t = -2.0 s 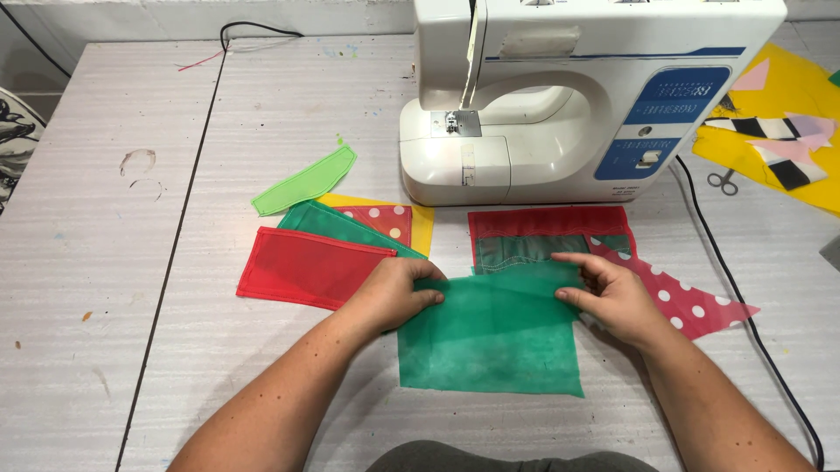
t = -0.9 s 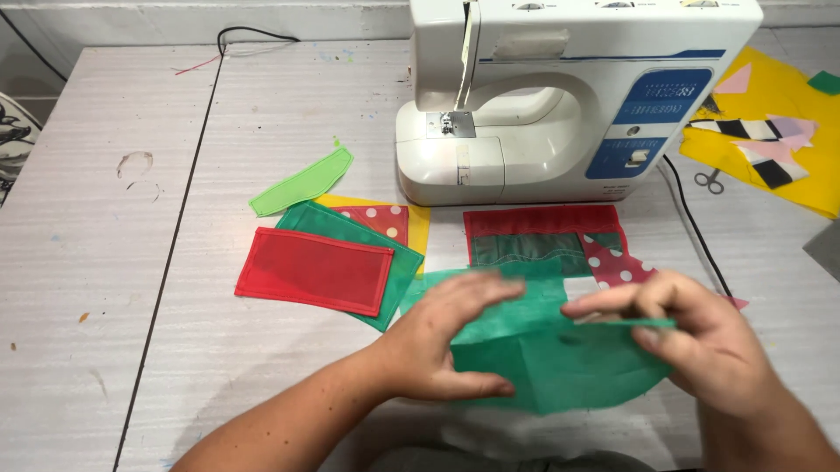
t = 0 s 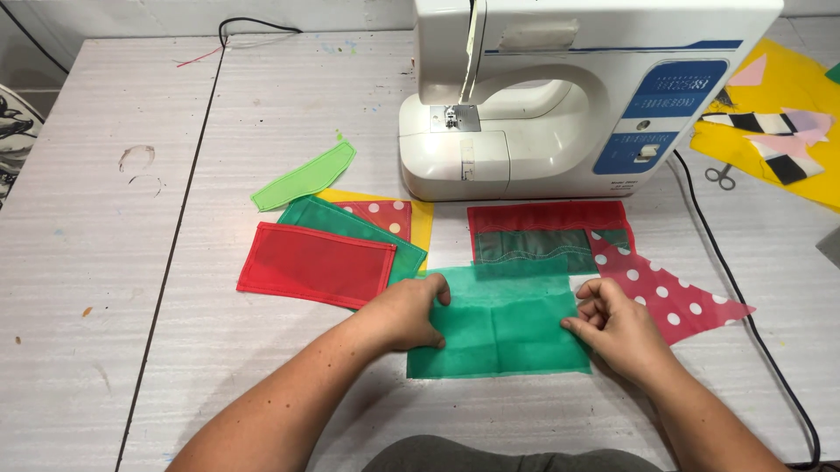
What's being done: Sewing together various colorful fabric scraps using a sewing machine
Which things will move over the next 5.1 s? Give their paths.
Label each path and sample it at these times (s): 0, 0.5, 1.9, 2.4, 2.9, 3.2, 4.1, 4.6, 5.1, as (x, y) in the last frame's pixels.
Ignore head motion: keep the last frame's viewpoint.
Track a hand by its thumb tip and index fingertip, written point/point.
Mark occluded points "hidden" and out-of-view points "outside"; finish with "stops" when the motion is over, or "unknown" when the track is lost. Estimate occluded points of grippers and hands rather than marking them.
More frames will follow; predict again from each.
large sheer green fabric rectangle: (497, 319) (498, 320) (502, 333) (508, 335) (505, 331) (506, 332) (494, 352) (479, 346) (469, 349)
red polka-dot fabric triangle: (663, 296) (663, 296) (663, 296) (663, 296) (663, 296) (637, 303) (478, 329) (489, 328) (495, 339)
left hand: (440, 346)/(442, 303) (427, 279)/(434, 254) (456, 326)/(464, 311) (473, 355)/(506, 318) (481, 354)/(499, 319) (482, 353)/(499, 319) (489, 355)/(501, 289) (462, 311)/(466, 263) (467, 319)/(478, 284)
right hand: (572, 326)/(581, 298) (569, 269)/(564, 259) (568, 310)/(561, 309) (572, 307)/(559, 304) (629, 273)/(627, 257) (632, 295)/(647, 288) (494, 324)/(502, 288) (507, 307)/(510, 276) (523, 301)/(519, 281)

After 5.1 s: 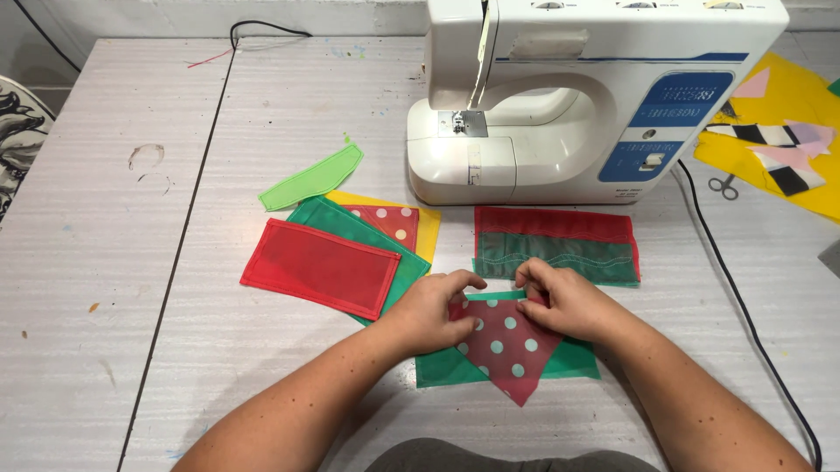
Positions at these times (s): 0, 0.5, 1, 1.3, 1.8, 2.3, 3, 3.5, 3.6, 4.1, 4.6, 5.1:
large sheer green fabric rectangle: (472, 354) (472, 358) (473, 359) (473, 360) (497, 332) (497, 332) (482, 291) (458, 224) (459, 223) (464, 236) (454, 242) (448, 235)
red polka-dot fabric triangle: (508, 341) (506, 337) (507, 336) (510, 341) (502, 327) (501, 328) (487, 283) (469, 214) (470, 212) (474, 229) (472, 235) (473, 240)
left hand: (470, 324)/(482, 289) (462, 313)/(484, 277) (459, 312)/(480, 283) (463, 314)/(470, 289) (453, 303)/(457, 283) (452, 303)/(456, 285) (424, 259)/(425, 223) (420, 174)/(409, 145) (420, 173)/(411, 143) (434, 171)/(428, 143) (450, 175)/(442, 148) (460, 185)/(468, 159)
right hand: (526, 307)/(522, 287) (525, 305)/(523, 286) (518, 301)/(516, 290) (519, 306)/(521, 302) (534, 299)/(524, 269) (530, 299)/(520, 273) (554, 261)/(548, 238) (539, 220)/(546, 202) (539, 221)/(547, 204) (538, 253)/(548, 240) (516, 279)/(525, 271) (500, 288)/(507, 284)

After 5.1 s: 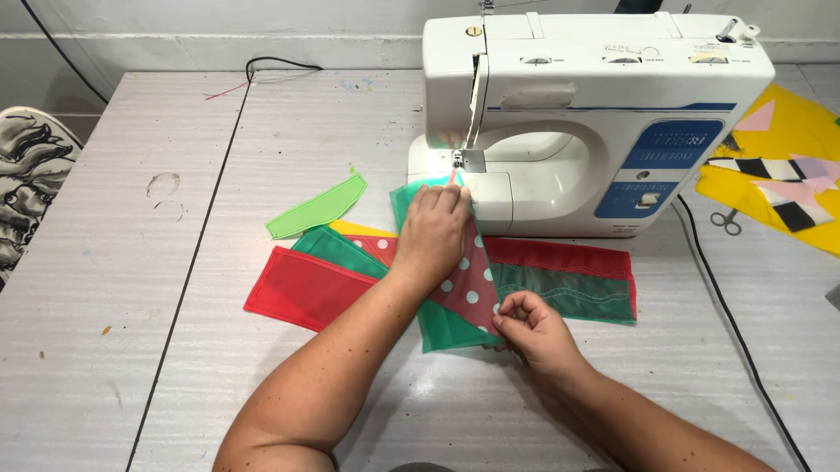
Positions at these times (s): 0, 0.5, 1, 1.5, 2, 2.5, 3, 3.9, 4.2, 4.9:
large sheer green fabric rectangle: (444, 266) (436, 261) (427, 253) (427, 249) (427, 248) (420, 244) stops
red polka-dot fabric triangle: (465, 275) (458, 273) (447, 271) (448, 269) (449, 269) (443, 263) stops
left hand: (458, 217)/(466, 192) (457, 220)/(467, 184) (456, 210)/(465, 180) (458, 209)/(463, 179) (459, 215)/(466, 181) (453, 208)/(457, 173) (450, 206)/(454, 172) stops
right hand: (496, 318)/(502, 314) (476, 321)/(476, 314) (461, 312)/(461, 308) (485, 275)/(486, 261) (452, 137)/(453, 118) (432, 167)/(420, 173) (423, 151)/(428, 159) (420, 141)/(442, 144) (426, 134)/(445, 141) (487, 199)/(494, 210)

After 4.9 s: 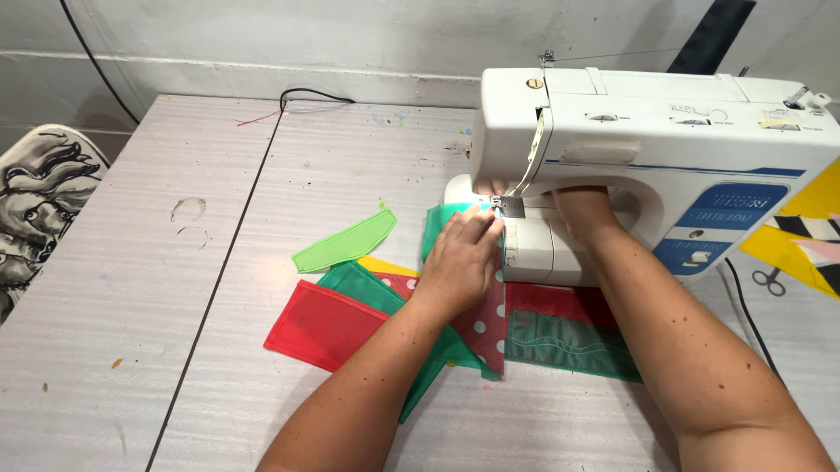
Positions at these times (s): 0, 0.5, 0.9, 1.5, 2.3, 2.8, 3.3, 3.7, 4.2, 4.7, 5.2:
right hand: (525, 245)/(532, 256) (518, 201)/(516, 209) (522, 181)/(516, 183) (664, 257)/(644, 240) (690, 290)/(676, 275) (681, 292)/(671, 282) (682, 293)/(674, 286) (531, 292)/(522, 283) (492, 313)/(492, 310) (490, 344)/(492, 356) (491, 350)/(490, 358)

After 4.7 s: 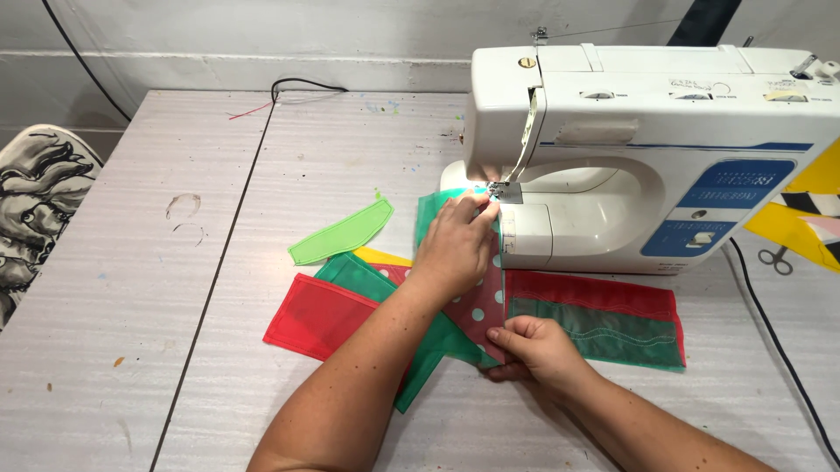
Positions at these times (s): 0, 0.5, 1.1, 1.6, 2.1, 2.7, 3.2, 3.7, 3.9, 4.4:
right hand: (488, 332)/(490, 343) (488, 337)/(488, 345) (487, 340)/(488, 346) (489, 338)/(493, 347) (487, 338)/(484, 343) (485, 336)/(487, 344) (487, 336)/(489, 345) (485, 333)/(486, 342) (485, 333)/(487, 339) (673, 240)/(672, 239)

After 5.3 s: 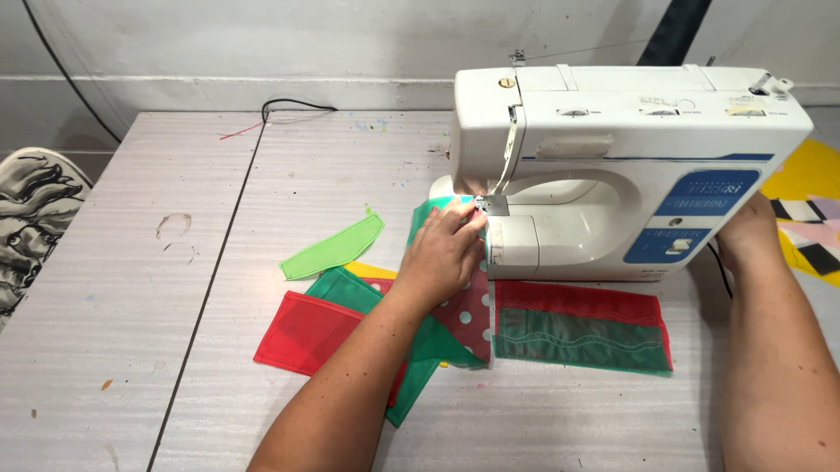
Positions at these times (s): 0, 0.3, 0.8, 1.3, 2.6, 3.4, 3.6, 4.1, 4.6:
red polka-dot fabric triangle: (467, 300) (466, 299) (466, 297) (466, 297) (463, 293) (462, 289) stops
right hand: (795, 186)/(778, 178) (726, 251)/(691, 251) (480, 319)/(488, 328) (477, 330)/(488, 344) (475, 330)/(489, 341) (474, 325)/(485, 334) stops

